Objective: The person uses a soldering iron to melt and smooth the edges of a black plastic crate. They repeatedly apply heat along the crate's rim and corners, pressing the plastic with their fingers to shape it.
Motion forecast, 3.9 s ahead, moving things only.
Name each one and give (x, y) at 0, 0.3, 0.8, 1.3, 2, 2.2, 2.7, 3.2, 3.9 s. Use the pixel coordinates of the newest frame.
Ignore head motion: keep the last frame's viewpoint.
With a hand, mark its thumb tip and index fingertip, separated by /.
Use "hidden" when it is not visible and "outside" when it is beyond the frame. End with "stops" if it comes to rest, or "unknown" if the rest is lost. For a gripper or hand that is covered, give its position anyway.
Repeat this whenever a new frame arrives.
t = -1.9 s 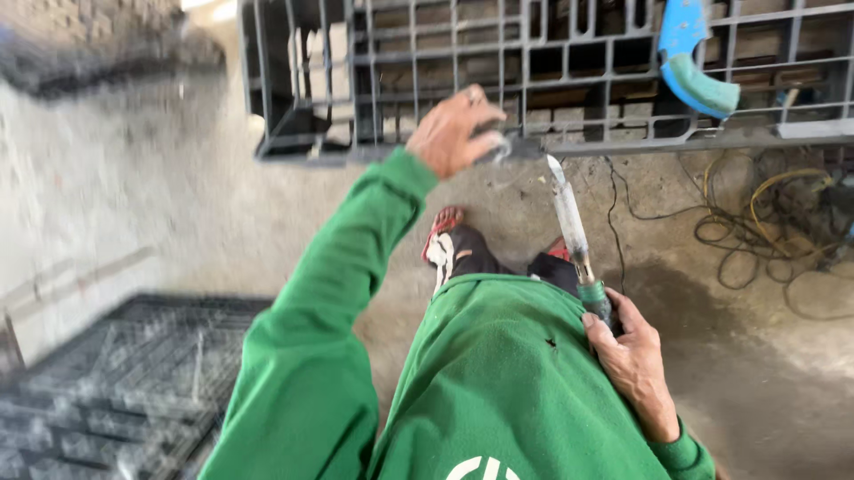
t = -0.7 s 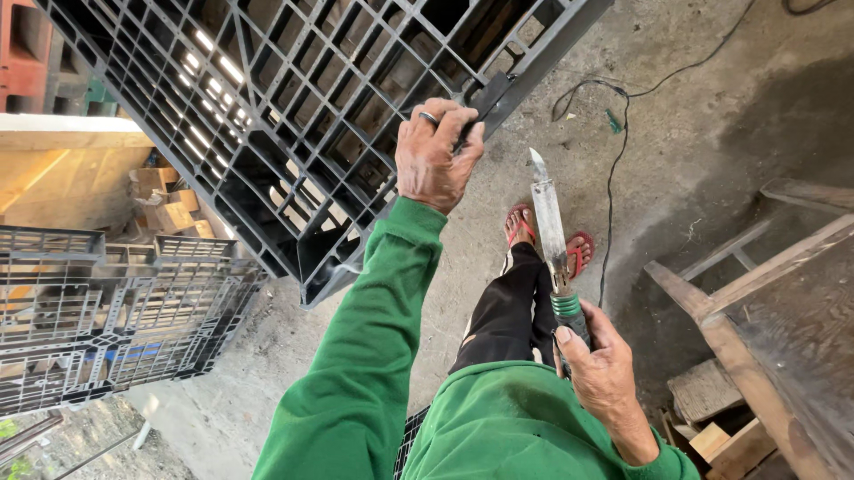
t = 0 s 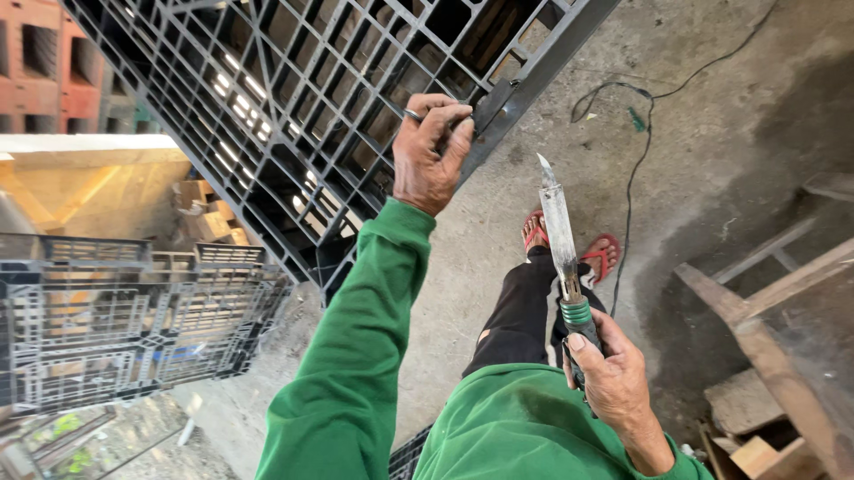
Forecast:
soldering iron with green handle: (568, 276) (513, 263) (477, 256) (478, 251) stops
left hand: (474, 128)/(470, 114) (472, 121)/(478, 109) (488, 116)/(471, 94) (498, 123)/(468, 105) (492, 101)/(486, 91) (498, 111)/(477, 102) stops
right hand: (571, 338)/(567, 311) (514, 319)/(509, 297) (464, 305)/(466, 282) (463, 300)/(464, 278) stops

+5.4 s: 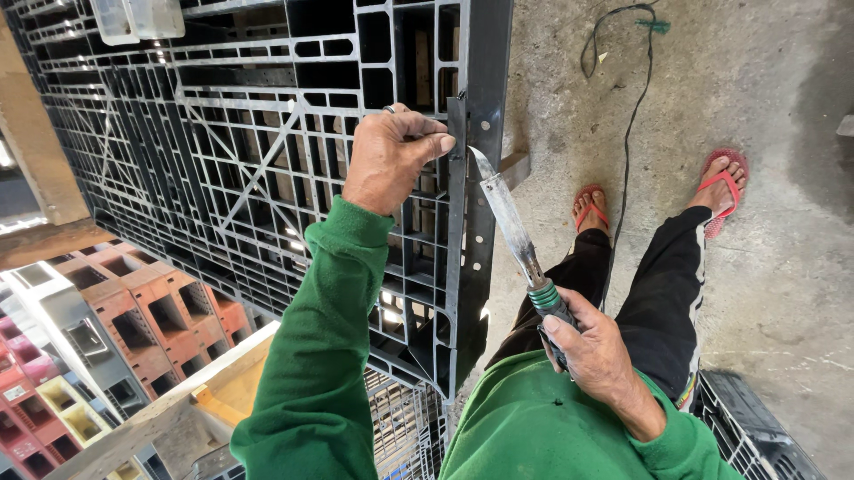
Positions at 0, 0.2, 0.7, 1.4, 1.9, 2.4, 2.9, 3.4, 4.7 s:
left hand: (451, 142)/(446, 135) (450, 140)/(445, 134) (448, 140)/(441, 133) (446, 143)/(430, 122) (450, 146)/(453, 113) stops

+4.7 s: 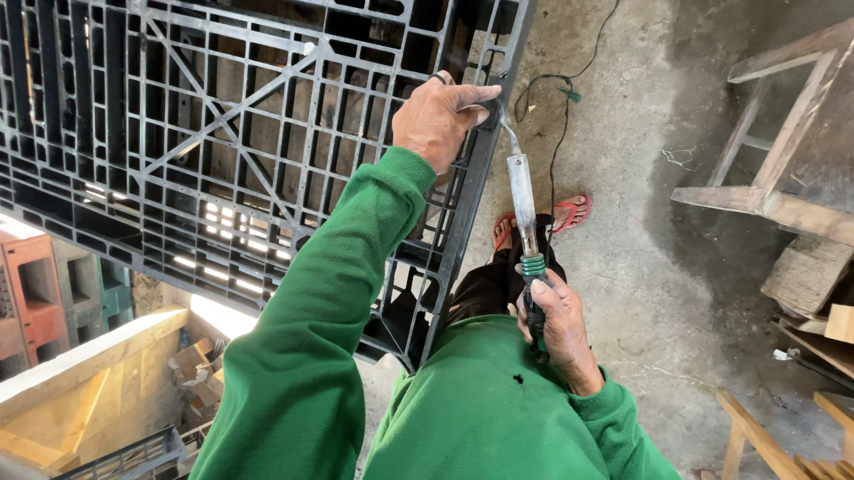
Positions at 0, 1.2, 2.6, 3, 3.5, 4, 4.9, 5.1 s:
right hand: (537, 284)/(518, 269) (534, 283)/(515, 270) (528, 281)/(514, 267) (524, 280)/(510, 266) (530, 283)/(516, 270) (531, 286)/(517, 272) (545, 283)/(535, 266) (542, 283)/(536, 271)

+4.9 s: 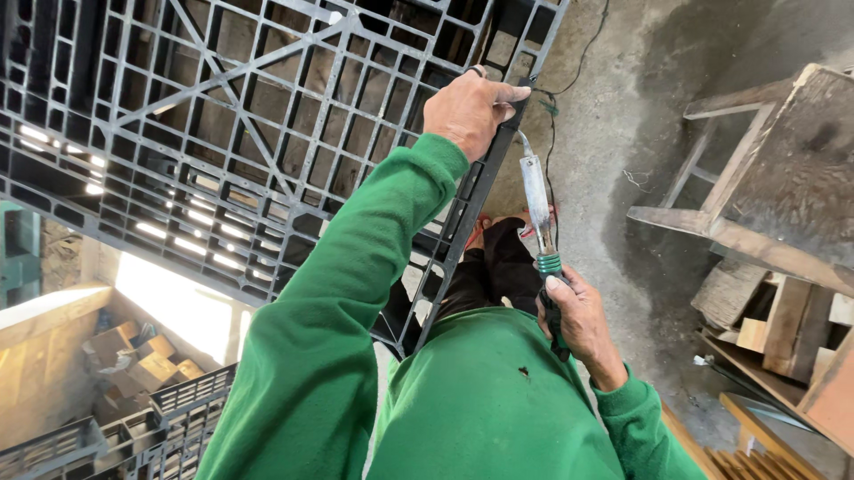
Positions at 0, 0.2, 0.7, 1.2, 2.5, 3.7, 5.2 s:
soldering iron with green handle: (544, 236) (544, 236) (561, 225) (569, 208) (574, 211) (601, 180) (598, 188)
right hand: (551, 281)/(538, 264) (546, 281)/(537, 269) (577, 277)/(595, 245) (596, 262)/(606, 222) (608, 263)/(617, 222) (655, 225)/(654, 166) (650, 238)/(653, 184)

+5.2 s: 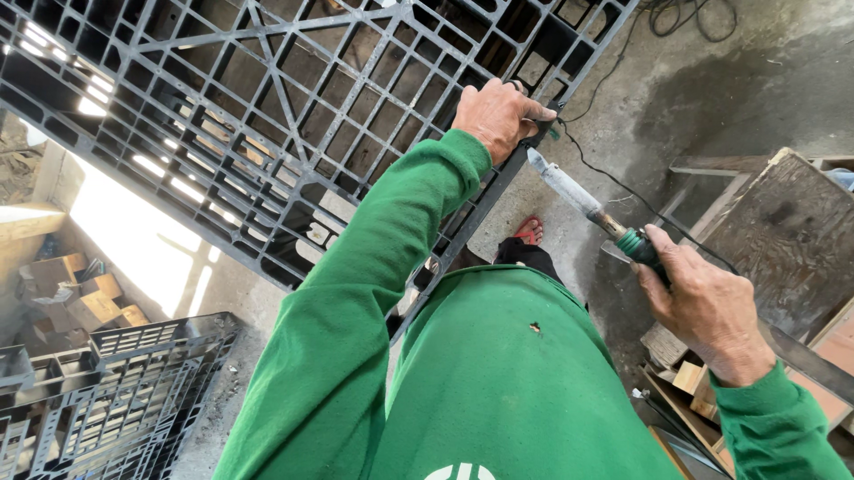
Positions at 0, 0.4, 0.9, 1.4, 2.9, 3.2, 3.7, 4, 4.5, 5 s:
soldering iron with green handle: (603, 219) (611, 212) (616, 205) (608, 225) (612, 212) (613, 210) (612, 215) (598, 263) (574, 272) (583, 238)
left hand: (536, 133)/(550, 122) (537, 132)/(551, 121) (535, 134)/(549, 121) (535, 133)/(549, 120) (537, 131)/(551, 121) (536, 132)/(549, 122) (535, 133)/(551, 120) (534, 134)/(546, 115) (540, 113)/(551, 94) (543, 118)/(551, 103)
right hand: (640, 273)/(653, 226) (652, 259)/(661, 212) (663, 252)/(668, 200) (649, 276)/(654, 233) (651, 260)/(660, 218) (651, 257)/(661, 214) (650, 261)/(657, 219) (590, 319)/(603, 286) (567, 334)/(579, 307) (595, 283)/(594, 251)

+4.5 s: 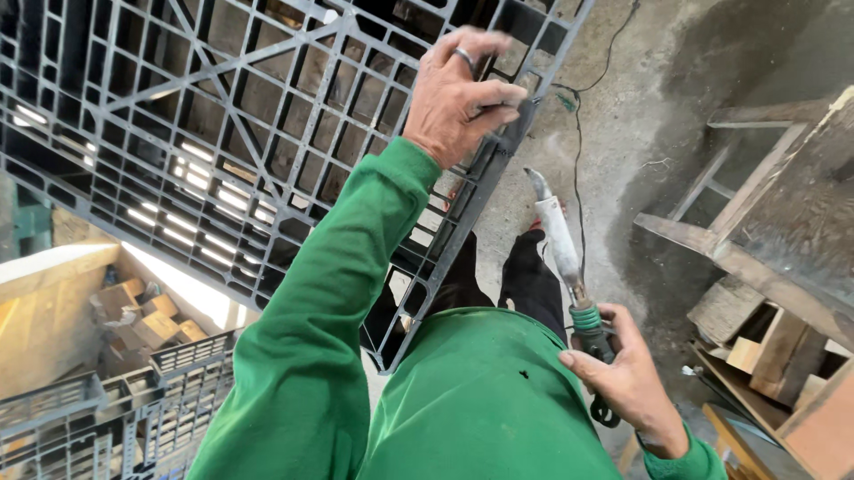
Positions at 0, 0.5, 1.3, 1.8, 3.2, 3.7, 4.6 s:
soldering iron with green handle: (575, 285) (579, 250) (585, 244) stops
right hand: (570, 357)/(584, 323) (594, 303)/(593, 263) (603, 297)/(603, 259) (601, 293)/(611, 257) (607, 290)/(619, 249) (608, 286)/(618, 246) (604, 292)/(612, 253)

